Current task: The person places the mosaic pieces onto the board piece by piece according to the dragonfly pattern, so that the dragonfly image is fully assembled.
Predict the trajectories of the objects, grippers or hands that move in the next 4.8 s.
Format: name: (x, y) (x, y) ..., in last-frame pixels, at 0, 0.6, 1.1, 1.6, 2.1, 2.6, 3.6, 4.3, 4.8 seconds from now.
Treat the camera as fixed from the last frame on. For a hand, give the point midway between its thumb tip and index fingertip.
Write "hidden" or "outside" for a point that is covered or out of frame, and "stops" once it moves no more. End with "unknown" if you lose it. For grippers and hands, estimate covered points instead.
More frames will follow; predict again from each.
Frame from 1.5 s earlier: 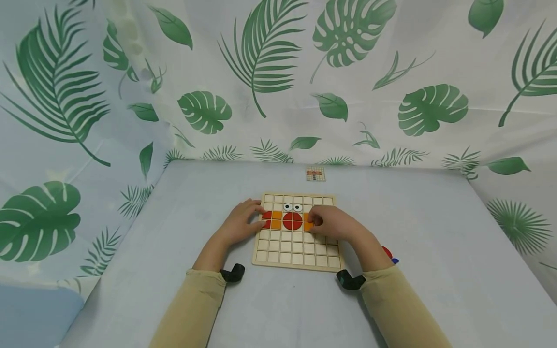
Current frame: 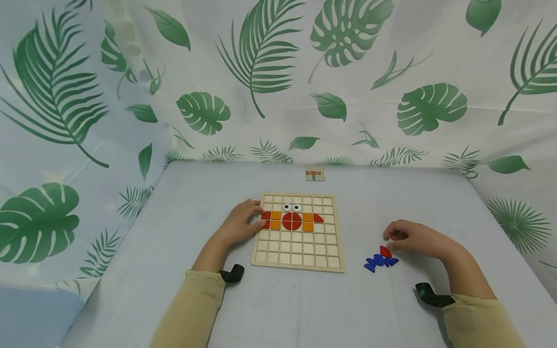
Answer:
red quarter-circle tile: (386, 251) (383, 246) (382, 244) (380, 240) (378, 235) (350, 223) (320, 227) stops
right hand: (393, 243) (391, 239) (387, 243) (386, 241) (384, 237) (357, 226) (325, 227) (327, 227) (347, 222)

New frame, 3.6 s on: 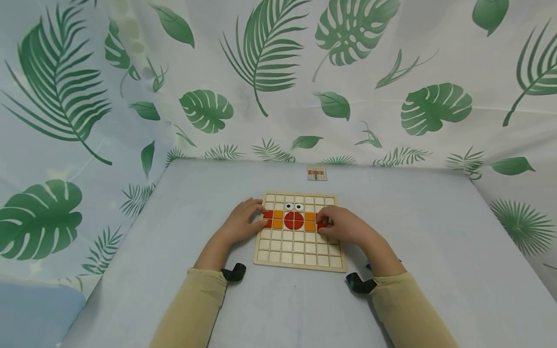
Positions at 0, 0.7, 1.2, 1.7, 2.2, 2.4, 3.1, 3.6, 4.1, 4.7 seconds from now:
blue semicircle tile: (395, 262) (395, 262) (395, 262) (395, 262) (395, 262) (389, 258) (382, 242) (382, 245) (381, 238) (354, 227)
right hand: (328, 226) (329, 227) (349, 222) (388, 237) (401, 259) (398, 256) (392, 239) (389, 245) (388, 240) (361, 229)

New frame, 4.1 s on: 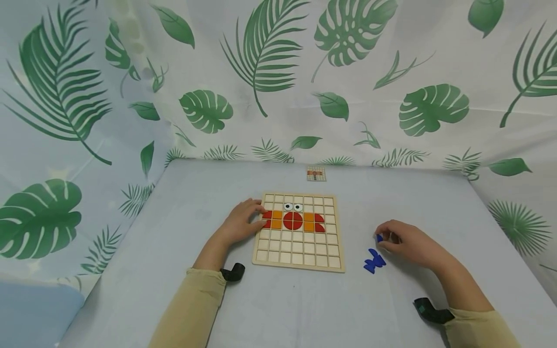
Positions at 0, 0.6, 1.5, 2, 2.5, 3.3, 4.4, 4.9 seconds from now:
blue semicircle tile: (379, 238) (352, 227) (307, 228) (298, 234) stops
right hand: (386, 240) (359, 228) (314, 229) (304, 236) (305, 234) (305, 234) (374, 230) (388, 250)

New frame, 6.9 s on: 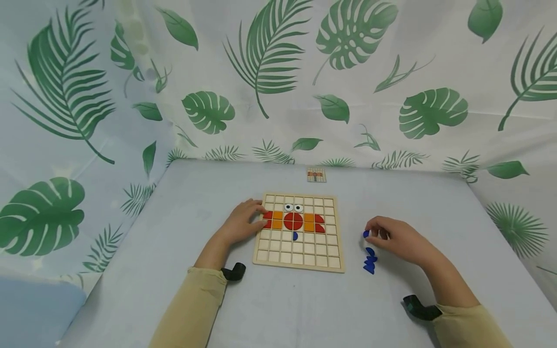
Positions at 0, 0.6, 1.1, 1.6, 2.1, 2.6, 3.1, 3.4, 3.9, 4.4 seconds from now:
blue semicircle tile: (366, 234) (324, 224) (297, 230) (290, 233) stops
right hand: (374, 236) (333, 227) (306, 231) (298, 235) (297, 237) (297, 237) (299, 234) (310, 224) (363, 222) (378, 247)

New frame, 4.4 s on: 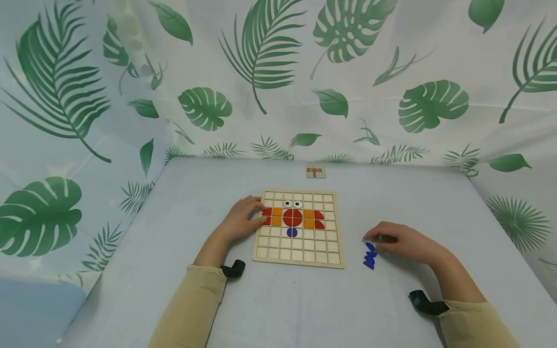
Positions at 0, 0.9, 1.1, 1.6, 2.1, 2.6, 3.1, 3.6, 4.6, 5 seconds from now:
blue semicircle tile: (370, 246) (370, 245) (370, 243) (370, 241) (370, 240) (370, 239) (371, 240) (359, 231) (303, 235) (298, 239)
right hand: (378, 243) (377, 243) (377, 242) (377, 243) (377, 242) (377, 241) (377, 241) (365, 233) (310, 237) (304, 241)

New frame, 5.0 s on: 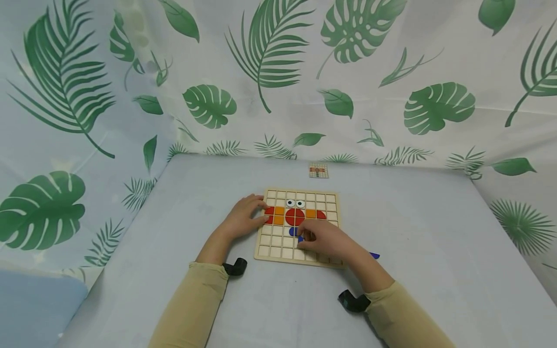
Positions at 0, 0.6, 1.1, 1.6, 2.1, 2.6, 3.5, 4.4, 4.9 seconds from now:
right hand: (307, 241) (307, 241) (311, 241) (309, 243) (311, 241) (340, 225) (385, 246) (383, 254) (383, 254)

